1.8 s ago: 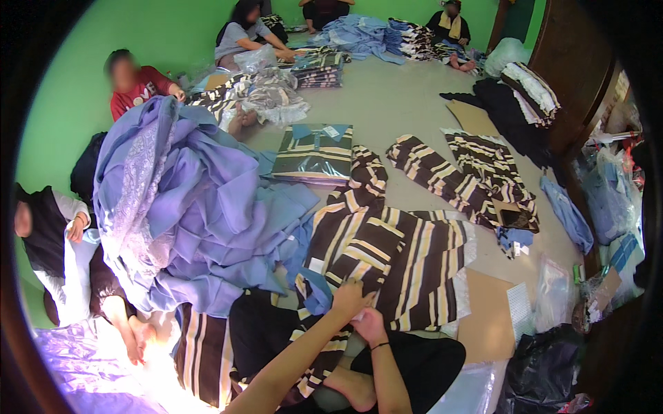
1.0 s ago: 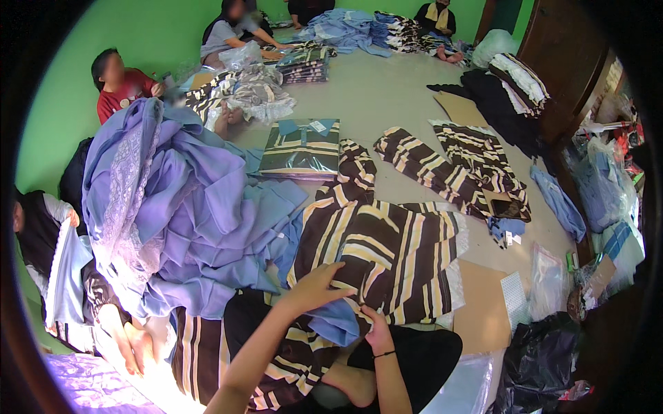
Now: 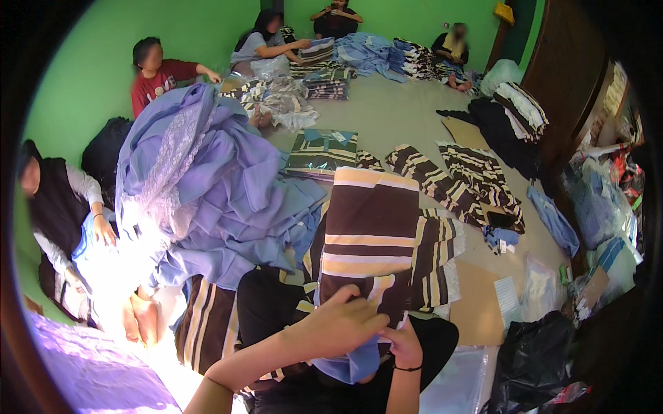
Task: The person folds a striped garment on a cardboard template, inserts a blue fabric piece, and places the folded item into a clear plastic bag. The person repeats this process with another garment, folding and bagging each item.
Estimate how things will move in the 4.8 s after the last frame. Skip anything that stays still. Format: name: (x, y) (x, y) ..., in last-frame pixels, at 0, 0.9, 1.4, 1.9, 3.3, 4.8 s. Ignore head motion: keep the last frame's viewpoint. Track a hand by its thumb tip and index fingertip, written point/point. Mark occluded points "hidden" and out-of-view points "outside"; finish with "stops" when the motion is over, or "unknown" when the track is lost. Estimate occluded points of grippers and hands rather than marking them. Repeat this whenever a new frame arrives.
folded brown striped shirt with blue collar: (368, 259) (405, 259) (409, 259) (401, 256) (413, 283) (416, 271)
left hand: (364, 333)/(379, 317) (374, 325)/(337, 269) (365, 321)/(355, 307) (370, 336)/(376, 309) (384, 332)/(375, 307) (393, 308)/(379, 268)
right hand: (375, 328)/(382, 298) (380, 330)/(392, 301) (383, 325)/(400, 295) (382, 318)/(400, 291) (407, 327)/(402, 314) (411, 325)/(411, 298)

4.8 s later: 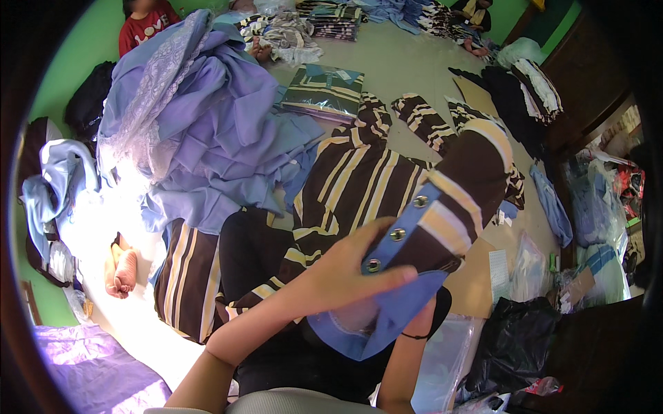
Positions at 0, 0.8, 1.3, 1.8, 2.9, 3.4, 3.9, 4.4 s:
folded brown striped shirt with blue collar: (427, 230) (468, 255) (407, 244) (475, 286) (517, 355) (504, 348) (497, 310) (381, 249)
clear plastic bag: (448, 362) (448, 362) (448, 362) (448, 362) (441, 358) (433, 359) (433, 313) (374, 152)
left hand: (403, 273)/(387, 221) (363, 253)/(371, 258) (370, 275)/(372, 256) (403, 314)/(402, 308) (421, 347)/(428, 339) (429, 354)/(439, 349) (429, 296)/(442, 281) (325, 152)/(319, 131)
right hand: (412, 289)/(414, 258) (428, 289)/(424, 266) (400, 282)/(393, 264) (464, 316)/(462, 296) (465, 361)/(468, 348) (466, 362)/(469, 348) (462, 334)/(465, 318) (387, 277)/(384, 268)

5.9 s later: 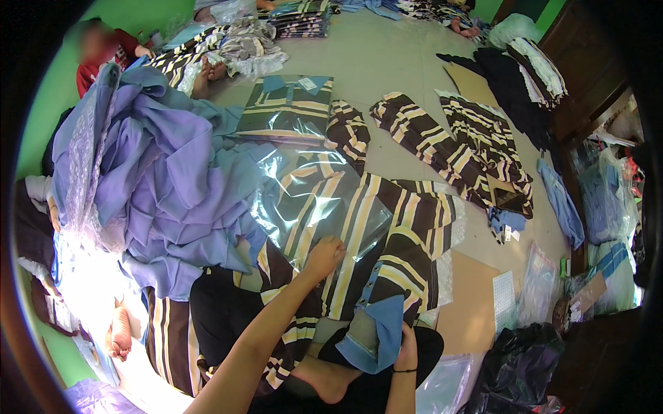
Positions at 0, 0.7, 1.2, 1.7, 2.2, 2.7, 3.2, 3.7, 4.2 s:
folded brown striped shirt with blue collar: (399, 290) (413, 291) (411, 285) (412, 287) (413, 281) (413, 283) (411, 287) (348, 299) (359, 314)
clear plastic bag: (316, 205) (363, 156) (320, 195) (301, 213) (301, 205) (327, 222) (316, 215) (314, 208) (327, 225)
left hand: (342, 251)/(341, 250) (379, 167)/(370, 174) (252, 212)/(259, 217) (264, 247)/(240, 232) (289, 250)/(282, 236) (308, 257)/(308, 236) (345, 245)/(340, 235) (340, 247)/(342, 244) (340, 256)/(341, 250)
right hand: (396, 323)/(395, 312) (414, 315)/(406, 305) (412, 311)/(403, 300) (413, 311)/(404, 300) (414, 310)/(405, 297) (398, 299)/(392, 288) (386, 307)/(383, 294) (375, 322)/(375, 307) (379, 348)/(375, 335)

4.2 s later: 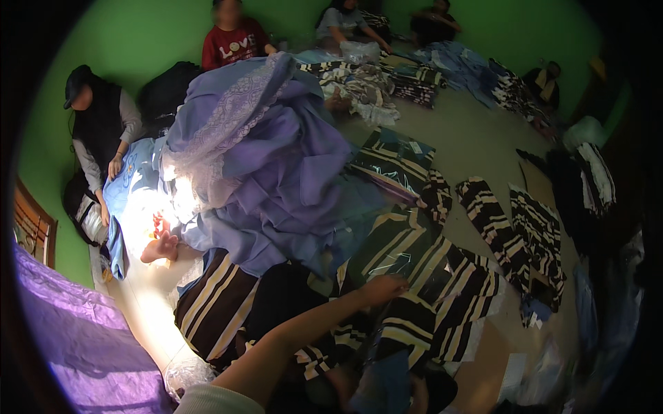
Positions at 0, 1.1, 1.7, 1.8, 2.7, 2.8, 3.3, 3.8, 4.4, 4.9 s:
folded brown striped shirt with blue collar: (402, 342) (397, 335) (416, 318) (432, 310) (409, 289) (410, 290) (420, 295) (430, 296) stops
clear plastic bag: (402, 264) (389, 289) (414, 309) (424, 309) (415, 283) (412, 279) (414, 284) (423, 292) stops
left hand: (403, 292)/(405, 287) (391, 333)/(395, 328) (398, 392)/(404, 387) (401, 406)/(411, 397) (389, 309)/(387, 310) (390, 310)/(387, 310) (388, 304)/(392, 310) stops
right hand: (408, 374)/(407, 365) (411, 375)/(409, 366) (408, 360)/(412, 347) (413, 364)/(424, 349) (398, 318)/(411, 308) (399, 319)/(418, 307) (416, 321)/(435, 300) (416, 315)/(447, 295) (415, 320)/(441, 304) (399, 323)/(407, 307)

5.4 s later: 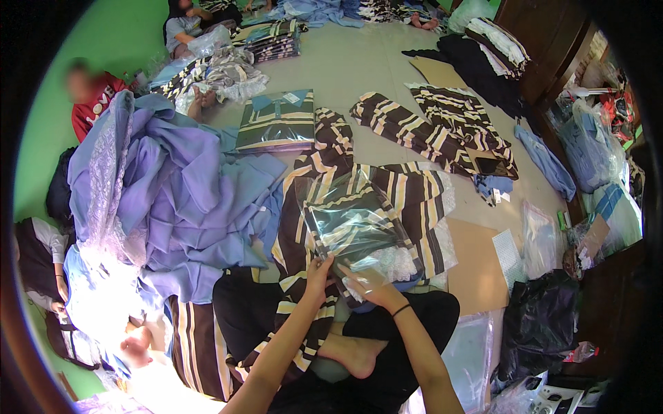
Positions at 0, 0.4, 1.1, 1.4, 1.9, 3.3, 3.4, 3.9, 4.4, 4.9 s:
folded brown striped shirt with blue collar: (360, 233) (352, 239) (362, 235) (355, 226) (355, 221) (349, 221) (352, 219) (390, 144) (373, 146) (351, 207)
clear plastic bag: (354, 230) (349, 235) (360, 229) (354, 219) (354, 216) (349, 214) (351, 212) (392, 132) (373, 142) (351, 217)
left hand: (330, 254)/(328, 257) (323, 258)/(324, 258) (325, 238)/(323, 244) (316, 235)/(308, 240) (306, 251)/(300, 252) (305, 262)/(302, 265) (303, 253)/(305, 256) (205, 43)/(230, 40) (263, 116)/(276, 119) (322, 265)/(319, 254)
right hand: (348, 288)/(344, 266) (363, 262)/(368, 238) (405, 240)/(411, 240) (401, 259)/(399, 261) (403, 268)/(403, 268) (395, 268)/(396, 267) (397, 258)/(396, 259) (564, 122)/(550, 112) (483, 144)/(474, 143) (371, 280)/(373, 277)

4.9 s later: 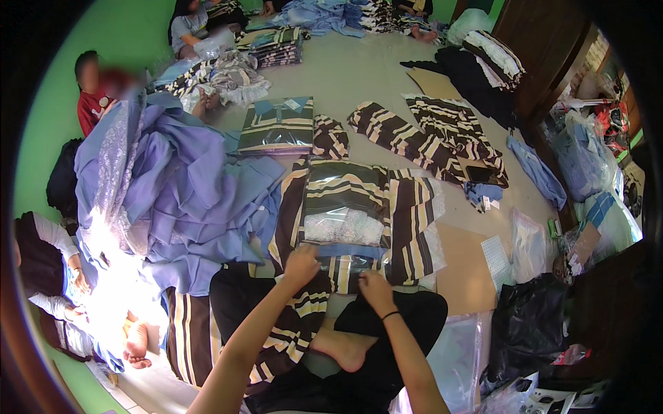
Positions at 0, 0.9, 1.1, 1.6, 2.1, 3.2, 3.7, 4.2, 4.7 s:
left hand: (316, 264)/(313, 254) (352, 273)/(344, 254) (352, 276)/(343, 257) (358, 296)/(346, 271) (341, 284)/(337, 266) (329, 239)/(325, 221) (329, 242)/(328, 224) (344, 206)/(336, 187) (295, 251)/(292, 250)
right hand: (363, 280)/(364, 277) (350, 239)/(349, 235) (350, 246)/(348, 242) (351, 260)/(344, 245) (349, 259)/(346, 243) (364, 241)/(380, 223) (362, 243)/(376, 226) (363, 202)/(375, 188) (370, 258)/(384, 240)

